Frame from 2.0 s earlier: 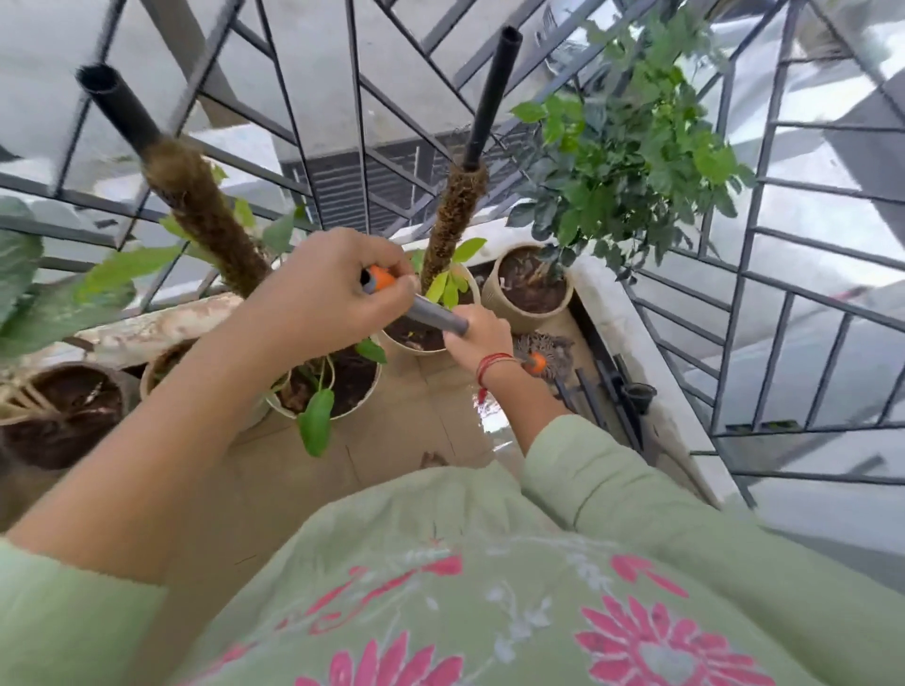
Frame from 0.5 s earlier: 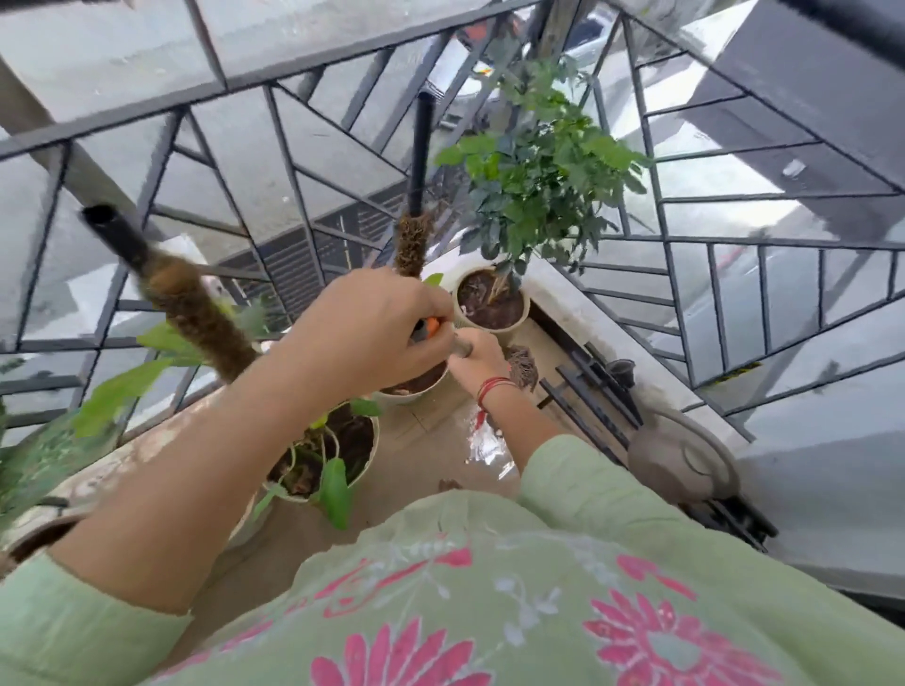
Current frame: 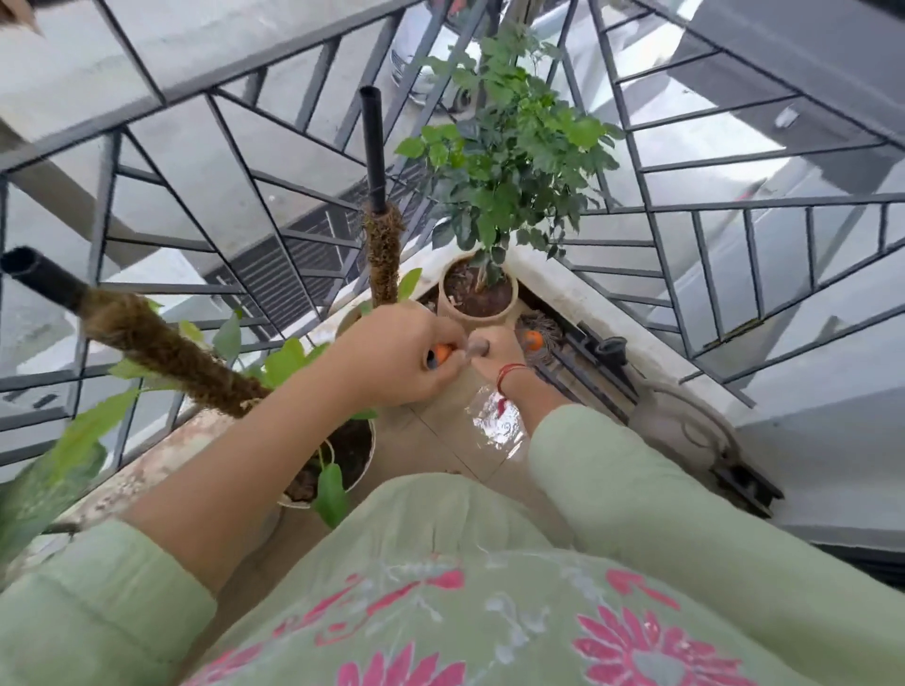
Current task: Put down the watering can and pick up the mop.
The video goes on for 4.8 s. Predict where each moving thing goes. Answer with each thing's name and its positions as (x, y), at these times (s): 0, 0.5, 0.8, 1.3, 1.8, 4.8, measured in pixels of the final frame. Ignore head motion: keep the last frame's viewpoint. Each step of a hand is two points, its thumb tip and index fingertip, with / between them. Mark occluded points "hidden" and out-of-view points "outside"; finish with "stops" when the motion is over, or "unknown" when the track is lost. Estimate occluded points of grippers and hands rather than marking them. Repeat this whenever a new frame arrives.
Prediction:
grey string mop with orange fittings: (478, 347) (242, 485) (90, 559) (346, 413) (458, 359) (713, 315)
left hand: (465, 347)/(457, 356) (50, 532)/(113, 509) outside (255, 401)/(265, 420) (423, 351)/(423, 366) (808, 361)/(751, 363)
right hand: (474, 355)/(476, 356) (301, 452)/(294, 466) (180, 531)/(188, 537) (363, 411)/(372, 419) (461, 365)/(456, 368) outside

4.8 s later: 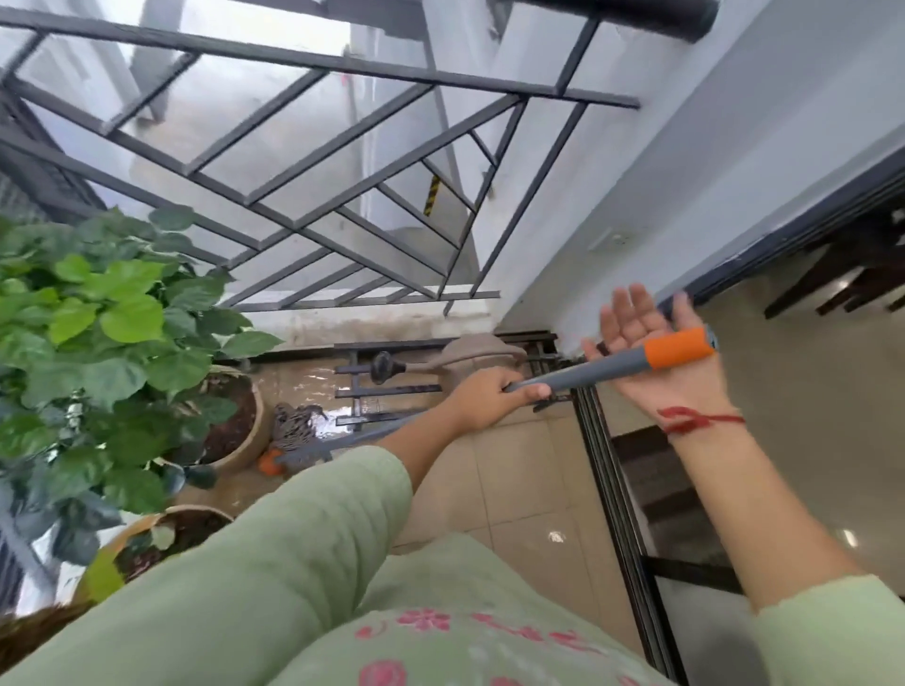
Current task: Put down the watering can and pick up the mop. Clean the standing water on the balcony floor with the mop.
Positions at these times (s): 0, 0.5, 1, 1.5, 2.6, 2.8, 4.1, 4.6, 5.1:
grey string mop with orange fittings: (460, 405) (461, 446) (431, 445) (384, 497) (450, 491) (411, 476) (387, 446) (451, 498) (431, 523)
left hand: (552, 384)/(515, 405) (548, 445)/(507, 453) (528, 436)/(494, 450) (446, 474)/(437, 512) (456, 490)/(481, 504) (421, 479)/(442, 491) (374, 438)/(389, 443) (473, 506)/(498, 514) (440, 533)/(460, 540)
right hand: (666, 291)/(630, 288) (649, 447)/(625, 450) (520, 427)/(525, 423) (457, 519)/(458, 531) (516, 520)/(539, 543) (475, 508)/(490, 535) (411, 455)/(427, 480) (537, 542)/(566, 573) (494, 578)/(511, 619)

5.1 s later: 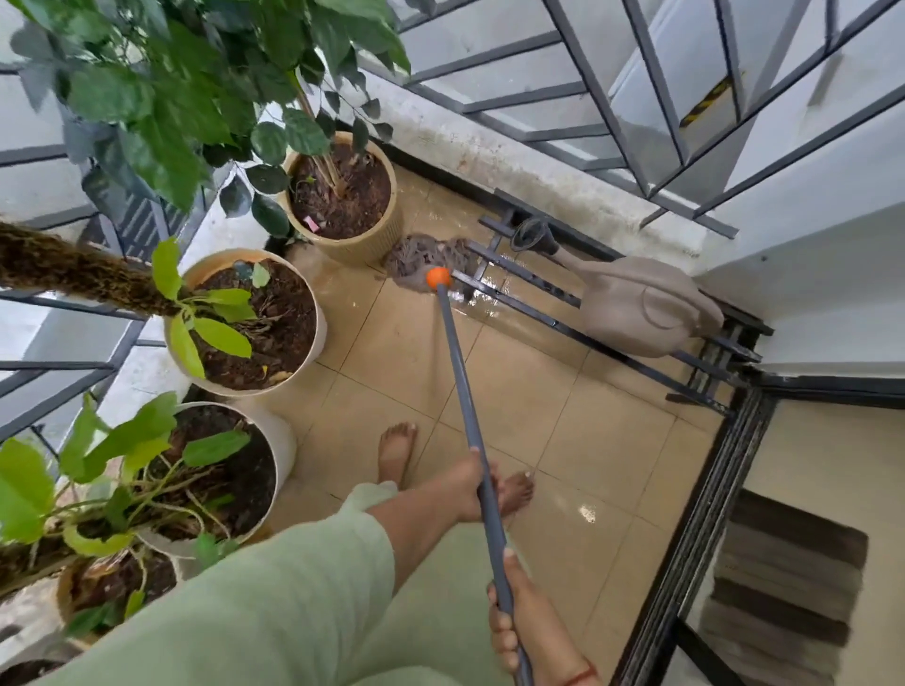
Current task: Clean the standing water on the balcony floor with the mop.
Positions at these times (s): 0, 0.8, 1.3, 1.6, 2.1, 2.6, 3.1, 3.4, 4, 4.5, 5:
grey string mop with orange fittings: (472, 431) (556, 482) (554, 378) (542, 340) (523, 490) (453, 460) (475, 419) (539, 466) (456, 381) (500, 441) (451, 366)
left hand: (478, 447)/(493, 471) (623, 534)/(597, 519) (645, 389)/(633, 373) (647, 350)/(641, 334) (584, 599)/(581, 585) (530, 549)/(524, 538) (538, 476)/(514, 452) (629, 559)/(573, 518) (507, 424)/(486, 402) (573, 520)/(530, 487) (509, 412)/(482, 383)
right hand: (502, 540)/(491, 600) (643, 573)/(637, 562) (681, 392)/(667, 385) unknown

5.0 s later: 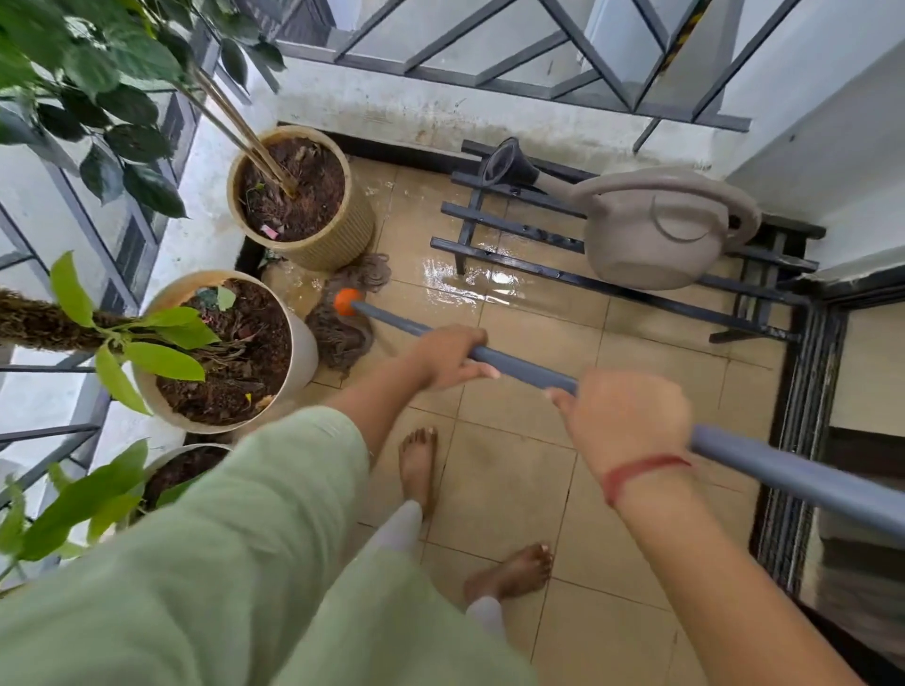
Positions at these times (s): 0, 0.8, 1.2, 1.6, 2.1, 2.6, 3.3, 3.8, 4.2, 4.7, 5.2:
grey string mop with orange fittings: (424, 332) (556, 376) (513, 380) (708, 475) (874, 594) (717, 466) (817, 547) (799, 516) (618, 406) (657, 441) (785, 535)
left hand: (508, 374)/(476, 352) (641, 403)/(606, 397) (578, 398)/(540, 386) (771, 542)/(717, 497) outside/(836, 634) (751, 559)/(693, 495) (802, 636)/(784, 583) (814, 620)/(762, 545) (649, 485)/(610, 431) (674, 521)/(635, 462) (741, 611)/(739, 563)
right hand: (550, 370)/(582, 383) (731, 413)/(813, 452) (651, 387)/(656, 398) (877, 601)/outside outside (807, 622)/(807, 672) outside outside (690, 534)/(698, 583) (718, 579)/(724, 640) outside

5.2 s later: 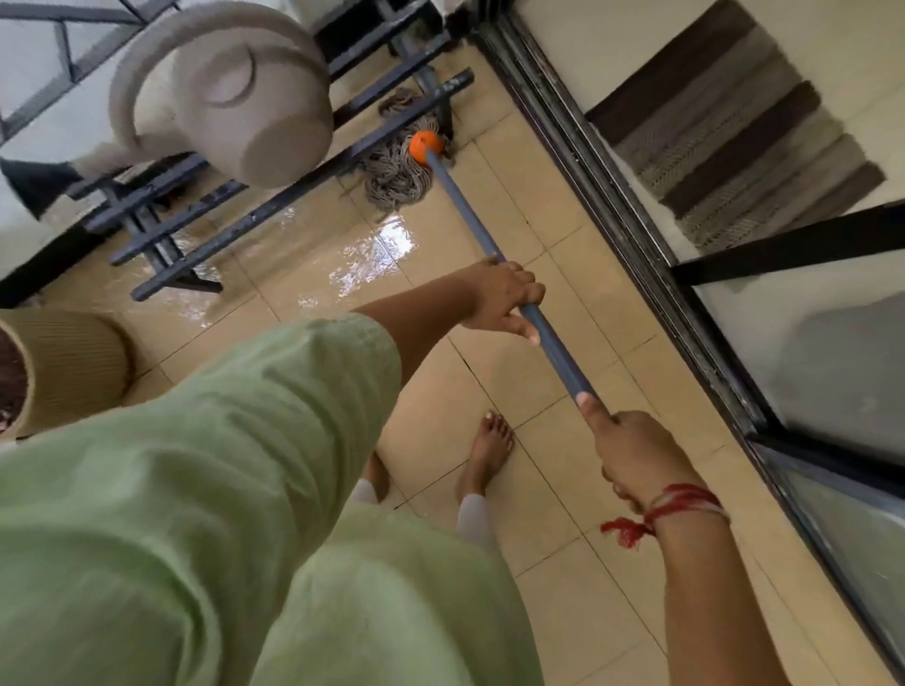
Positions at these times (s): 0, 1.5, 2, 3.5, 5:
grey string mop with orange fittings: (491, 250) (436, 307) (524, 358) (649, 350) (470, 452)
left hand: (536, 336)/(527, 299) (545, 328)/(513, 314) (623, 437)/(595, 389) (777, 409)/(703, 365) (566, 455)/(528, 421)
right hand: (577, 388)/(592, 450) (611, 354)/(689, 391) (680, 512)/(734, 595) (875, 476)/outside (634, 486)/(690, 484)

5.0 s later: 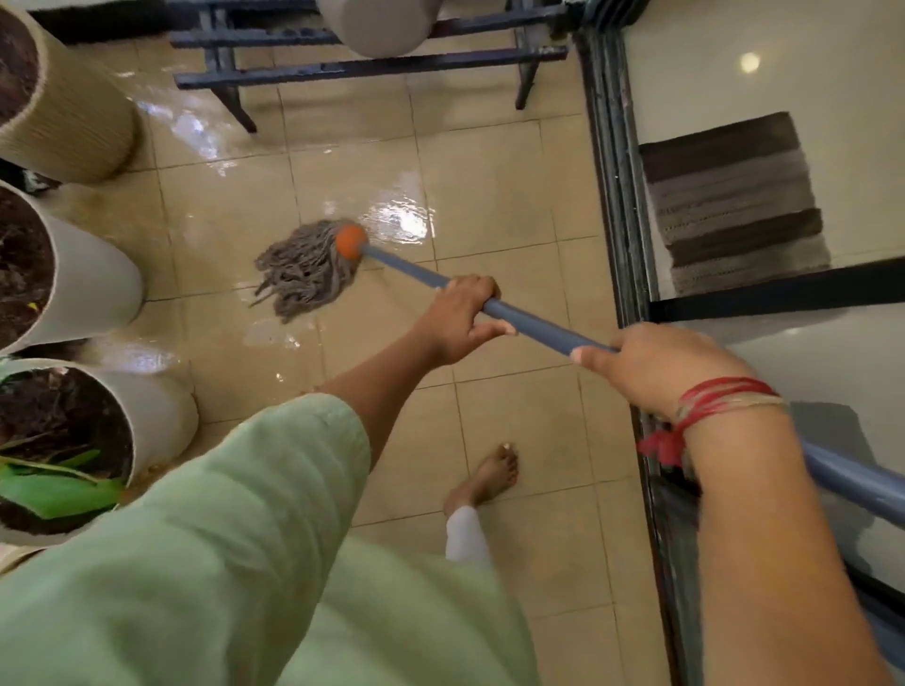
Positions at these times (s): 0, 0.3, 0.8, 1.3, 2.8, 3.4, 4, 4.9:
grey string mop with orange fittings: (438, 281) (643, 330) (523, 363) (238, 375) (490, 410) (142, 445) (344, 337) outside
left hand: (519, 313)/(492, 306) (730, 401)/(670, 371) (586, 454)/(568, 410) (319, 407)/(321, 385) (548, 513)/(539, 455) (229, 461)/(260, 425) (446, 353)/(435, 340) (94, 115)/(141, 151)
right hand: (567, 342)/(611, 369) (790, 457)/(825, 519) (614, 501)/(632, 549) (336, 442)/(379, 446) (581, 575)/(601, 603) (252, 486)/(309, 473) (487, 377)/(538, 404) (85, 78)/(136, 108)

